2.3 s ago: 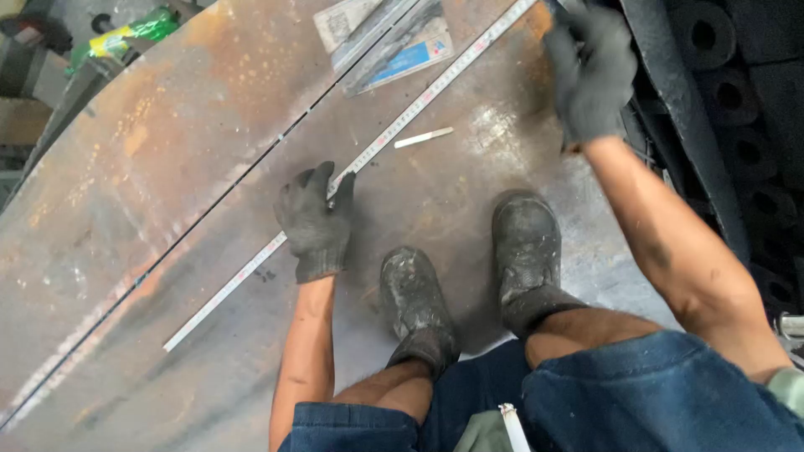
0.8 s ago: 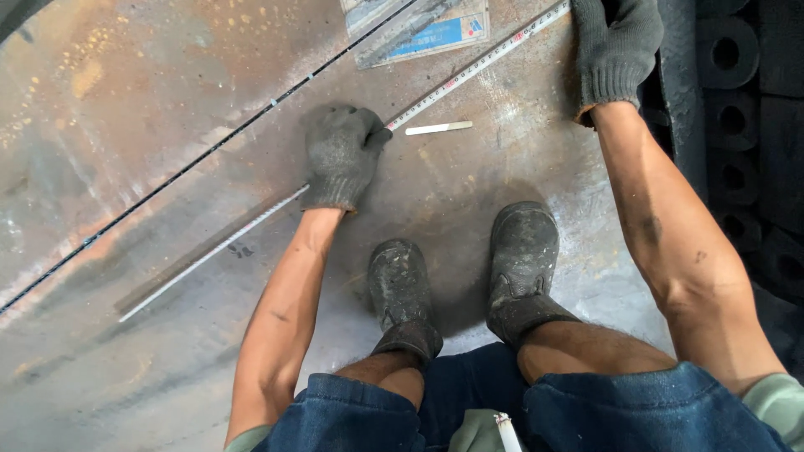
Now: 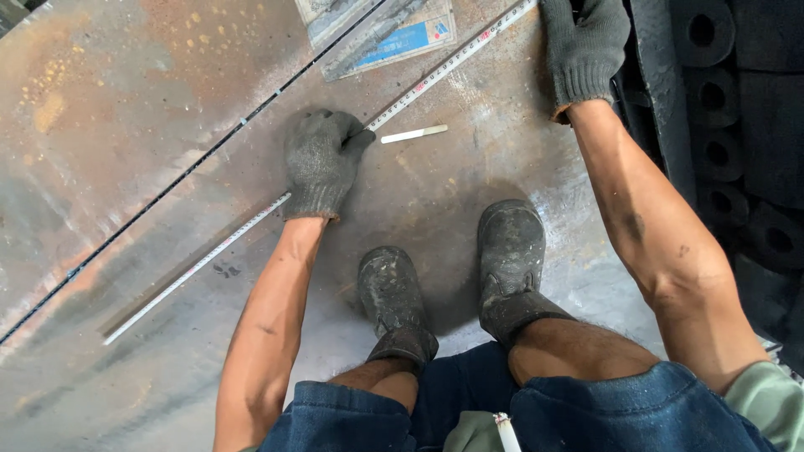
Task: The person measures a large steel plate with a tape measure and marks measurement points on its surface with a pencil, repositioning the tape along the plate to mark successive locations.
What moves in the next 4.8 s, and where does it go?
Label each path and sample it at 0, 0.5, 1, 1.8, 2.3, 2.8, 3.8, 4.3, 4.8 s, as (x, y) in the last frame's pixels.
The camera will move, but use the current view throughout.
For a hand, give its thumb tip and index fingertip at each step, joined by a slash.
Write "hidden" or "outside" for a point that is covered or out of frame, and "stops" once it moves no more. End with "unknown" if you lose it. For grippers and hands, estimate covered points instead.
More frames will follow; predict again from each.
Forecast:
tape measure: (383, 118) (388, 116) (392, 115) (401, 106) (391, 111) (392, 110) (398, 107) (395, 109) (391, 110)
white chalk marking pencil: (413, 134) (413, 134) (413, 134) (413, 134) (400, 137) (413, 139) (464, 177) (477, 162) (477, 121)
left hand: (371, 136)/(358, 133) (375, 137)/(362, 128) (383, 133)/(370, 124) (388, 126)/(375, 117) (385, 126)/(371, 120) stops
right hand: outside/(569, 6) outside outside/(569, 4) (589, 5)/outside (411, 171)/(408, 128) (432, 144)/(426, 131) (478, 179)/(462, 173) (463, 197)/(467, 173) (461, 131)/(462, 110)

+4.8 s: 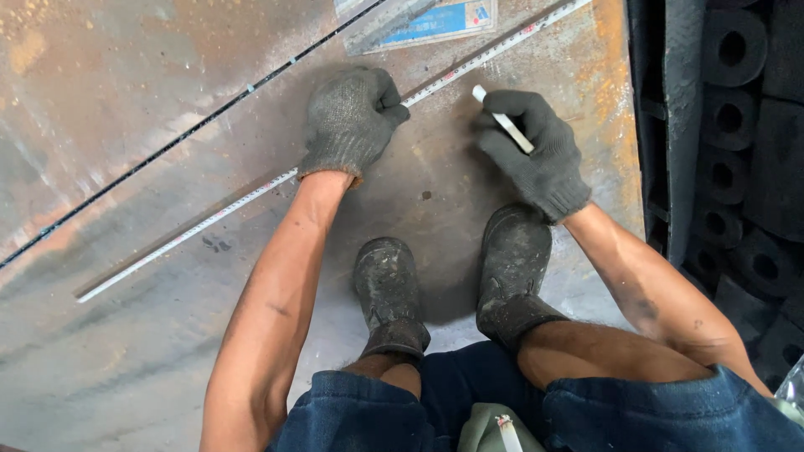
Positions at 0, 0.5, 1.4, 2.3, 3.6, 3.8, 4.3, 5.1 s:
white chalk marking pencil: (504, 121) (535, 123) (662, 7) (648, 22) (654, 13) (651, 16) (653, 7) (655, 7)
right hand: (490, 132)/(492, 109) (537, 118)/(514, 108) outside outside outside outside outside outside

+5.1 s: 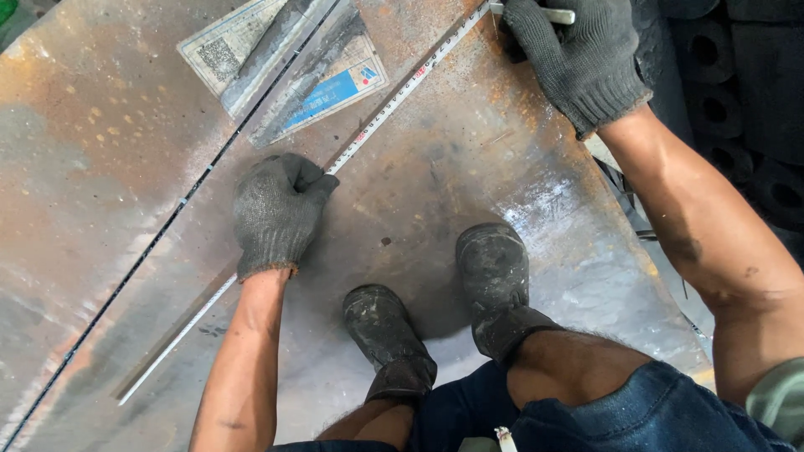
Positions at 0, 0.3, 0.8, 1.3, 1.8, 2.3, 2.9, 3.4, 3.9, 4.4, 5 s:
white chalk marking pencil: (544, 14) (546, 12) (550, 93) (411, 151) (398, 148) (397, 147) (398, 145) (391, 150) (406, 150) (391, 149) (475, 157)
right hand: (523, 17)/(525, 15) (526, 20)/(533, 13) (520, 80)/(515, 84) (393, 145)/(389, 136) (378, 140)/(378, 131) (377, 139)/(378, 132) (380, 138)/(380, 131) (369, 142)/(369, 133) (378, 148)/(383, 145) (370, 144)/(369, 135) (430, 136)/(417, 122)

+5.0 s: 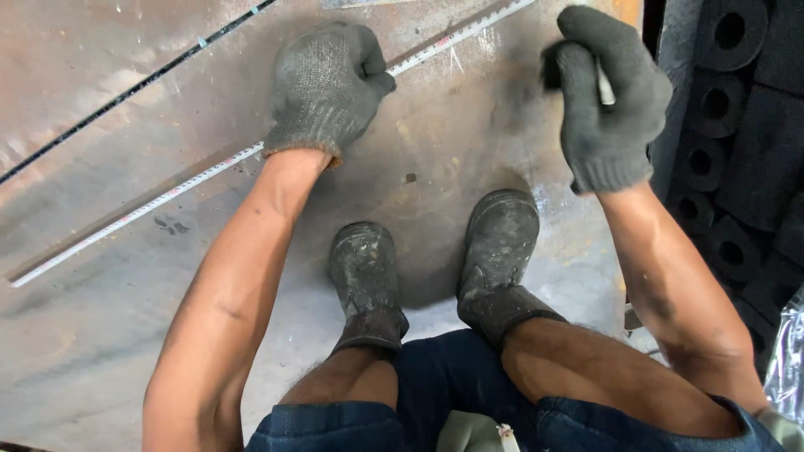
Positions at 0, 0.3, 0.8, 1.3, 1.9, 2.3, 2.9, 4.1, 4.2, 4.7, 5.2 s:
tape measure: (402, 68) (401, 67) (408, 61) (407, 64) (406, 64) (312, 118) (264, 158) (279, 128) (276, 133) stops
white chalk marking pencil: (604, 85) (516, 65) (495, 55) (496, 56) (495, 56) (498, 61) (494, 71) (440, 239) (435, 257) (330, 151) (326, 150)
left hand: (392, 82)/(372, 71) (392, 80)/(372, 69) (396, 76)/(377, 64) (397, 76)/(377, 66) (398, 78)/(380, 67) (287, 122)/(269, 96) (253, 176)/(228, 155) (265, 142)/(250, 136) (263, 142)/(250, 138) (264, 137)/(249, 129) (262, 133)/(245, 128)
right hand: (563, 48)/(556, 26) (512, 39)/(492, 11) (494, 46)/(475, 22) (488, 42)/(475, 24) (493, 46)/(476, 28) (489, 45)/(475, 27) (490, 60)/(485, 46) unknown

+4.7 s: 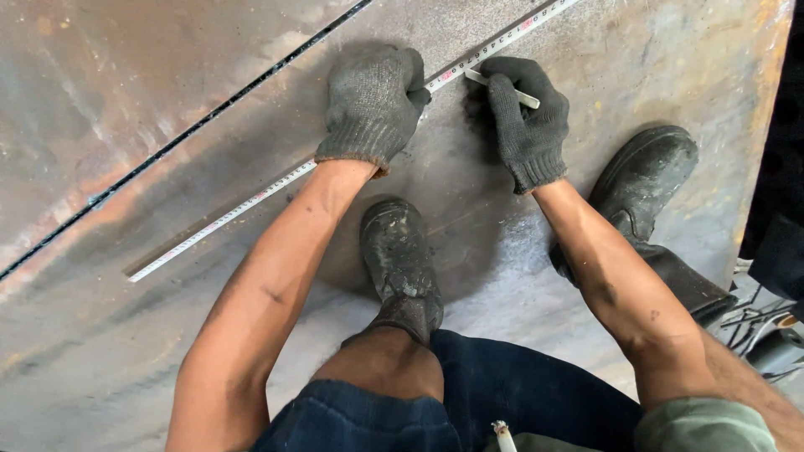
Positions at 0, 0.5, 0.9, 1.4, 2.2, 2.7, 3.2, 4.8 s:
tape measure: (437, 83) (436, 82) (435, 80) (436, 80) (438, 79) (439, 77) (438, 78) (456, 70)
left hand: (427, 91)/(414, 83) (425, 87)/(411, 81) (427, 88)/(412, 78) (427, 86)/(413, 79) (430, 86)/(414, 80) (431, 82)/(414, 77) (431, 84)/(413, 79) (447, 81)/(431, 77)

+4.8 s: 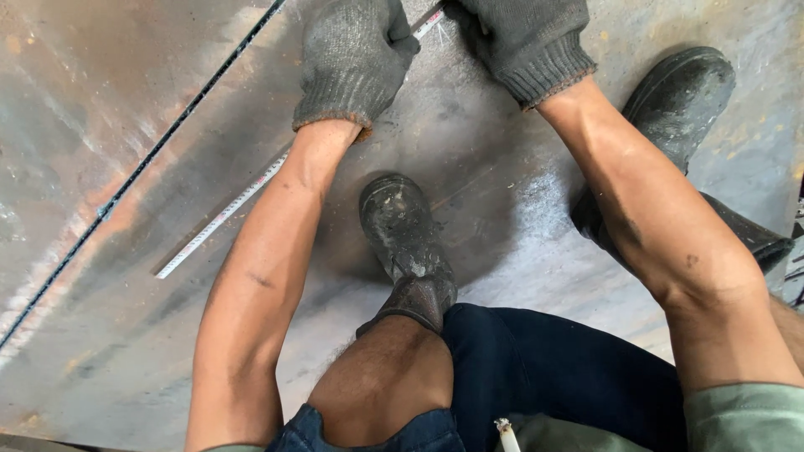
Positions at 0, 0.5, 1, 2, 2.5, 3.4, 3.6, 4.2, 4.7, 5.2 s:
tape measure: (425, 26) (426, 25) (425, 27) (290, 150) (294, 149) (316, 113) (338, 101) (285, 146) (262, 165) (257, 169)
white chalk marking pencil: hidden hidden hidden hidden hidden hidden outside (346, 166) (331, 159) (330, 158)
left hand: (416, 41)/(398, 39) (416, 36)/(396, 34) (416, 39)/(401, 37) (246, 196)/(232, 191) (254, 194)/(240, 190) (243, 189)/(230, 189) (247, 195)/(234, 194) (243, 193)/(229, 191) stops

